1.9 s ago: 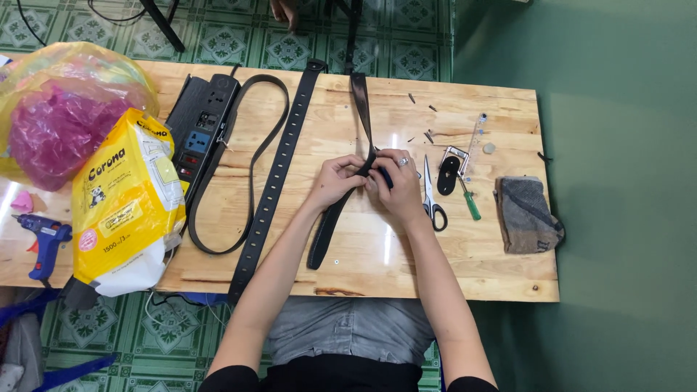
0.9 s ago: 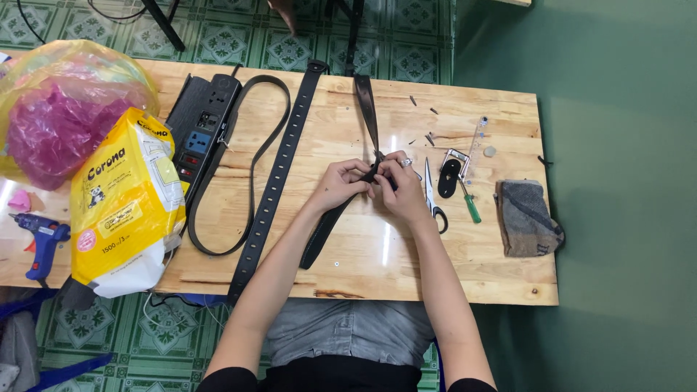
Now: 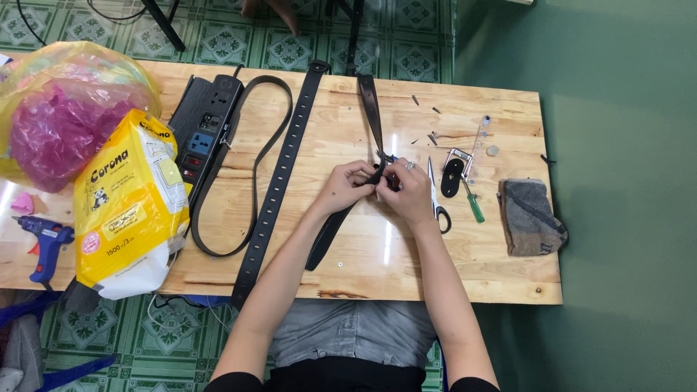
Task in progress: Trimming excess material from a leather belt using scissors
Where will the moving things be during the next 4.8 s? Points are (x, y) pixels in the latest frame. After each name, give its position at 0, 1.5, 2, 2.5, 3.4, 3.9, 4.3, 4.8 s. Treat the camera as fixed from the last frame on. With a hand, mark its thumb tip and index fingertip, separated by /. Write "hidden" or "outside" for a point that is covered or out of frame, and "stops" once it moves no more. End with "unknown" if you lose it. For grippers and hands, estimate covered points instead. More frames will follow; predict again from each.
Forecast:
left hand: (377, 189)/(380, 174) (377, 169)/(380, 169) (380, 166)/(383, 167) (375, 162)/(380, 163) (378, 166)/(378, 161) (376, 173)/(379, 165) (385, 181)/(385, 168) (384, 183)/(386, 171)
right hand: (384, 178)/(386, 177) (388, 173)/(391, 174) (396, 170)/(397, 169) (404, 161)/(400, 158) (384, 168)/(383, 160) (388, 173)/(388, 172) (391, 179)/(395, 178) (391, 179)/(393, 177)

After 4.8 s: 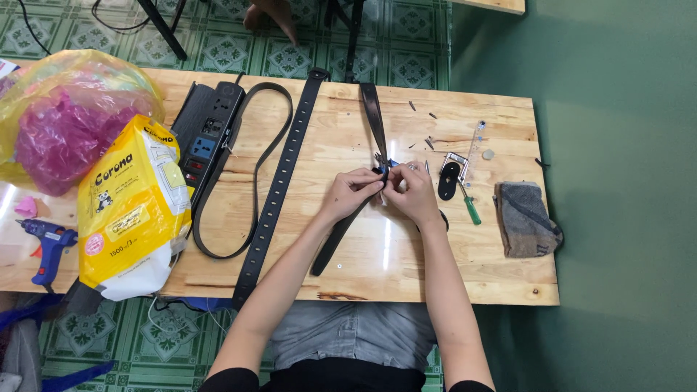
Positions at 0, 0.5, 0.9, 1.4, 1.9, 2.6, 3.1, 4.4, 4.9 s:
left hand: (382, 186)/(384, 174) (380, 180)/(382, 169) (379, 174)/(381, 168) (373, 171)/(374, 167) (378, 176)/(380, 170) (382, 185)/(386, 180) (378, 178)/(384, 177) stops
right hand: (389, 182)/(391, 180) (389, 180)/(390, 176) (395, 171)/(401, 174) (384, 171)/(382, 167) (385, 175)/(385, 174) (388, 184)/(392, 183) (388, 181)/(392, 178) stops

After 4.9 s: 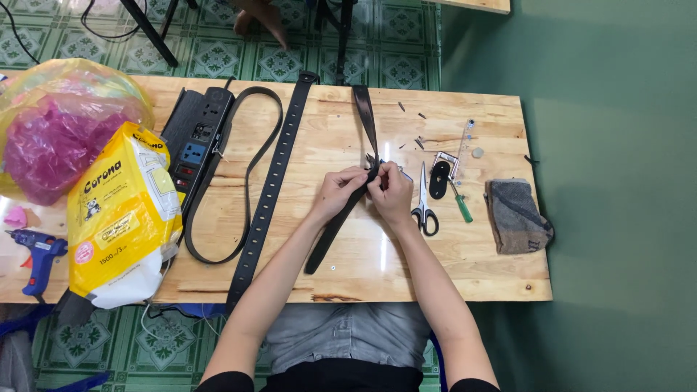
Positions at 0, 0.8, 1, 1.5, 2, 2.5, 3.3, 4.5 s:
right hand: (376, 178)/(380, 176) (378, 177)/(377, 173) (382, 174)/(376, 172) (381, 166)/(387, 173) (373, 169)/(372, 165) (373, 172)/(372, 169) (372, 175)/(374, 171) (368, 167)/(369, 164)

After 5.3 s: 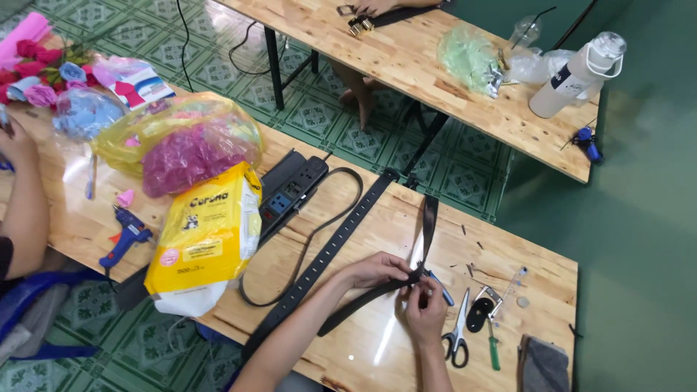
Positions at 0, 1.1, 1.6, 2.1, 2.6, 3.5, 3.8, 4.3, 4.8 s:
plain black leather belt: (412, 279) (400, 279) (402, 276) (407, 269) (410, 267) (413, 263) (416, 262) (417, 254) (402, 247)
black-handled scissors: (458, 332) (458, 332) (458, 349) (449, 379) (452, 315) (452, 282) (448, 280) (438, 275) (417, 267)
left hand: (406, 279)/(411, 279) (406, 278)/(408, 273) (405, 275)/(408, 270) (406, 277)/(404, 269) (409, 275)/(410, 264) (410, 271)/(412, 261) (415, 267)/(415, 261) (412, 252)/(414, 252) (396, 242)/(399, 245)
right hand: (416, 286)/(421, 281) (455, 379)/(470, 368) (450, 384)/outside outside (429, 330)/(426, 326) (441, 283)/(446, 292) (438, 280)/(443, 291) (427, 275)/(442, 286) (423, 288)/(436, 291)

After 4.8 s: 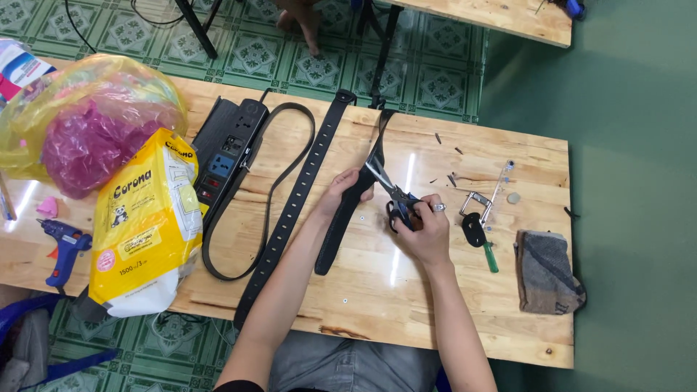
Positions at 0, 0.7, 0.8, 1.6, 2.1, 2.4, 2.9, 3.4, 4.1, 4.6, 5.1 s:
plain black leather belt: (366, 177) (363, 178) (363, 177) (367, 173) (369, 173) (367, 171) (367, 175) (366, 177) (368, 191) (377, 183) (383, 190)
black-handled scissors: (393, 193) (390, 201) (387, 201) (406, 192) (404, 192) (406, 194) (421, 186) (416, 187) (414, 187) (415, 187) (422, 184)
left hand: (359, 173)/(363, 175) (358, 173)/(359, 174) (357, 172)/(358, 173) (360, 171)/(360, 175) (364, 166)/(362, 176) (361, 167)/(372, 166) (362, 167)/(364, 172) (363, 167)/(366, 170) (379, 189)/(375, 165) (384, 194)/(370, 196) (387, 201)/(381, 191)
right hand: (399, 215)/(413, 214) (386, 223)/(406, 226) (384, 223)/(403, 229) (399, 210)/(413, 220) (400, 207)/(413, 211) (402, 204)/(414, 208) (412, 198)/(422, 207) (409, 199)/(419, 206) (407, 200)/(417, 207) (407, 200)/(418, 206) (413, 197)/(422, 206)

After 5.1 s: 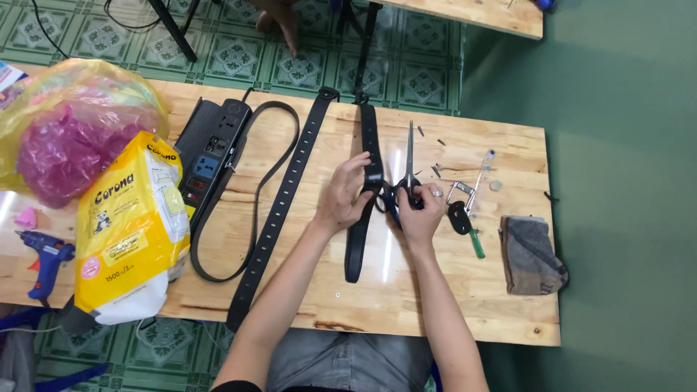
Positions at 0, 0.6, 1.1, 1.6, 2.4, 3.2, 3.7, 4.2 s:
plain black leather belt: (372, 180) (355, 170) (346, 166) (341, 165) (346, 180) stops
black-handled scissors: (409, 174) (404, 179) (380, 189) (376, 194) (394, 187) (394, 183) (391, 185) (387, 185)
left hand: (377, 190)/(371, 182) (355, 167)/(362, 167) (350, 162)/(356, 162) (345, 163)/(350, 163) (359, 178)/(349, 174) (355, 183)/(343, 192) stops
right hand: (401, 188)/(411, 196) (397, 193)/(405, 194) (379, 209)/(393, 211) (377, 215)/(390, 216) (392, 205)/(403, 207) stops

